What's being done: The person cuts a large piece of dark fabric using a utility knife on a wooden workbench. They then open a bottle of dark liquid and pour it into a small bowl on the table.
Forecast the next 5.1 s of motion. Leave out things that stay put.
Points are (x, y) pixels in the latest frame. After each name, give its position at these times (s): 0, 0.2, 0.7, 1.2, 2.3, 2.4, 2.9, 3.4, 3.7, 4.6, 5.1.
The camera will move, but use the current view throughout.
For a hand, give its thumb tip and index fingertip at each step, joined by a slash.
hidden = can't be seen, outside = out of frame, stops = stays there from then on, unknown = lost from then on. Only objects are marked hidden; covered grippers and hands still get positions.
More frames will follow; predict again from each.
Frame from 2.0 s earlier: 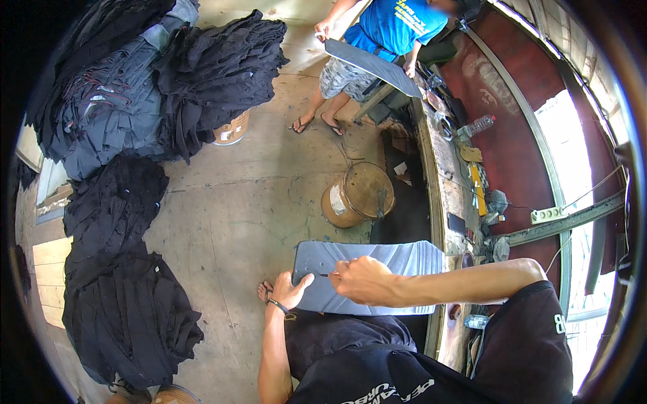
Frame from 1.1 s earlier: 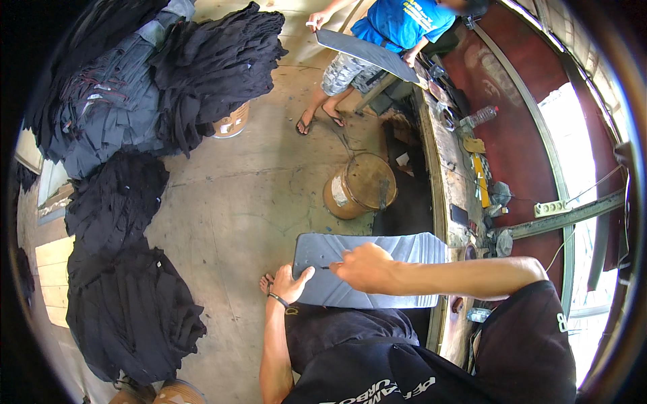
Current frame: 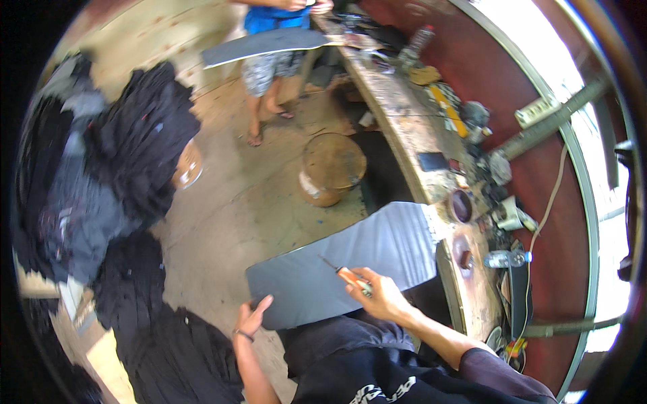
orange-handled screwdriver-like tool: (349, 277) (384, 275) (440, 296) (433, 280) (397, 279) (399, 280) (392, 291) (366, 287) (398, 274) (434, 131) (431, 122)
left hand: (269, 298)/(262, 294) (268, 287)/(238, 269) (383, 285)/(384, 251) (295, 266)/(272, 241) (298, 263)/(285, 251) (295, 264)/(288, 256) (310, 254)/(319, 234) (330, 253)/(360, 248) (347, 185)/(362, 178) (333, 161)/(333, 159) (374, 174)/(380, 177)
right hand: (351, 287)/(354, 272) (377, 285)/(380, 273) (430, 301)/(431, 295) (425, 288)/(427, 275) (380, 285)/(405, 279) (380, 285)/(404, 280) (371, 292)/(391, 299) (346, 289)/(353, 295) (383, 272)/(385, 287) (419, 136)/(430, 134) (403, 187)/(415, 197)

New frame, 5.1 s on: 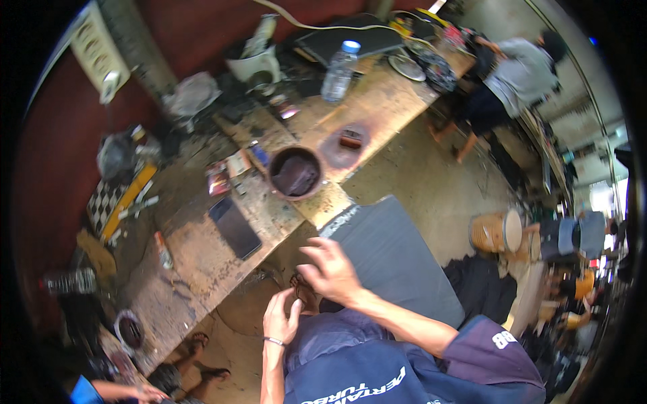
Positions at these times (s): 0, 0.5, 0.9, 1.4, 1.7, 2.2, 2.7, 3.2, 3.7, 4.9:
left hand: (300, 303)/(292, 290) (383, 263)/(382, 229) (388, 257)/(385, 224) (401, 250)/(391, 218) (388, 273)/(381, 244) (378, 276)/(374, 244) (382, 276)/(376, 244) (381, 277)/(373, 244) (370, 272)/(372, 246) (376, 253)/(386, 226)
right hand: (306, 271)/(310, 250) (410, 295)/(429, 278) (409, 296)/(429, 278) (411, 295)/(431, 277) (411, 294)/(429, 274) (407, 293)/(422, 275) (408, 292)/(422, 275) (403, 291)/(417, 276) (405, 287)/(418, 278) (399, 297)/(416, 298)

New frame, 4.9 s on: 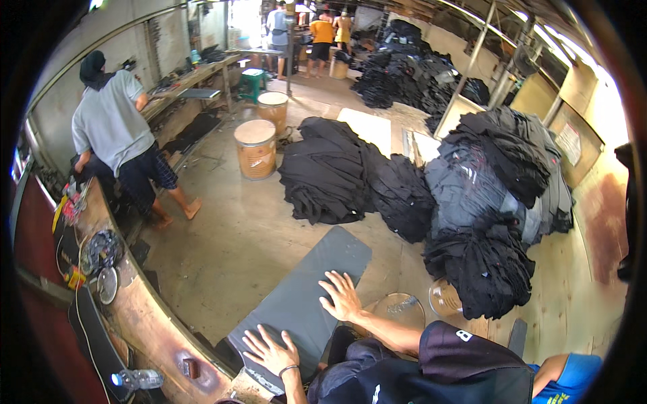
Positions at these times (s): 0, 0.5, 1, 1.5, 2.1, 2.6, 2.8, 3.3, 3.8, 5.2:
right hand: (322, 300)/(322, 282) (317, 302)/(317, 284) (316, 299)/(317, 281) (318, 300)/(320, 282) (315, 305)/(314, 288) (314, 290)/(307, 279) (321, 286)/(312, 277) (330, 253)/(322, 243) (352, 212)/(348, 209) (256, 200)/(259, 199)

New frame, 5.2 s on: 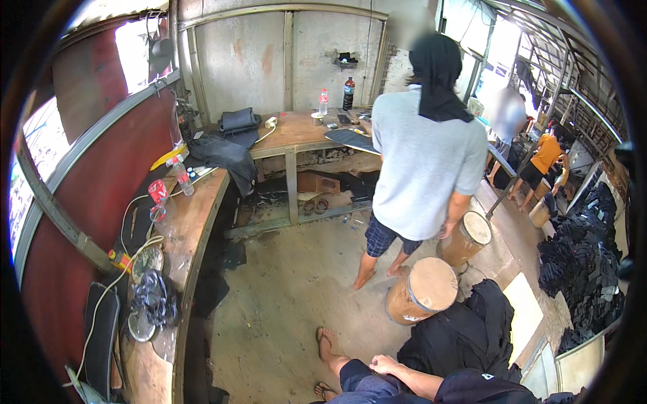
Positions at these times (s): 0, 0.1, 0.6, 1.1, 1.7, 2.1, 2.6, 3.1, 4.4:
large plastic bottle of dark liquid: (348, 94) (348, 94) (348, 94) (348, 94) (348, 94) (350, 96) (353, 88) (317, 92) (189, 392)
blue bottle cap: (350, 78) (350, 78) (350, 78) (350, 78) (350, 78) (352, 80) (357, 73) (324, 65) outside
left hand: outside (278, 398)/(277, 401) (263, 329)/(265, 334) (238, 248)/(238, 251) (251, 213)/(250, 219) (255, 208)/(257, 219) (265, 226)/(266, 237) (277, 236)/(277, 243) outside
right hand: (367, 367)/(371, 363) (360, 350)/(363, 349) (314, 271)/(319, 271) (291, 205)/(295, 208) (339, 107)/(348, 106) (344, 97)/(361, 97) (349, 88)/(362, 87) (313, 94)/(321, 85) (212, 385)/(180, 399)

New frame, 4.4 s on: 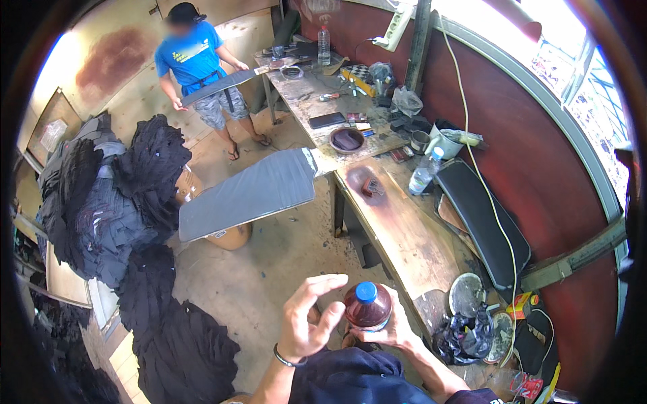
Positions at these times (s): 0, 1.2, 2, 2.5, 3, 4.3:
large plastic bottle of dark liquid: (368, 311) (324, 185) (353, 169) (345, 168) (341, 175) (342, 175)
blue bottle cap: (366, 292) (296, 89) (357, 55) (337, 66) (330, 84) (347, 86)
left hand: (340, 302)/(338, 282) (315, 151)/(328, 145) (350, 137)/(364, 133) (340, 139)/(354, 132) (340, 140)/(351, 136) (347, 148)/(343, 139)
right hand: (352, 337)/(375, 286) (310, 208)/(337, 176) (332, 196)/(359, 164) (322, 190)/(353, 161) (319, 193)/(353, 172) (323, 191)/(360, 174)

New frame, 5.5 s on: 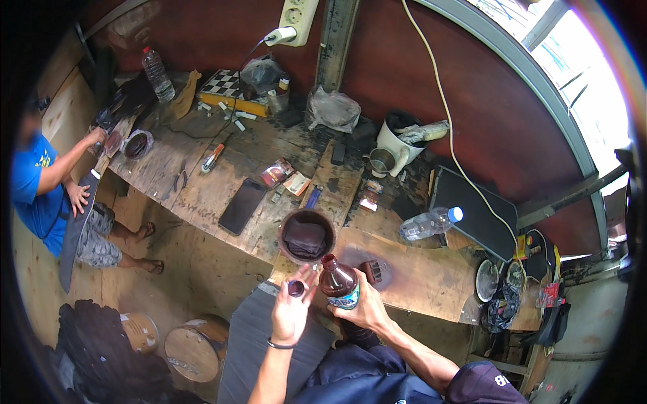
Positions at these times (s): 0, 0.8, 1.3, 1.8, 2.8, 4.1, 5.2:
blue bottle cap: (296, 289) (309, 288) (312, 287) (312, 286) (309, 285) (310, 285) (304, 283)
left hand: (278, 279)/(304, 281) (294, 283)/(311, 281) (297, 282)/(315, 271) (297, 281)/(315, 270) (294, 279)/(313, 275) (295, 280)/(315, 273) (290, 278)/(311, 273)

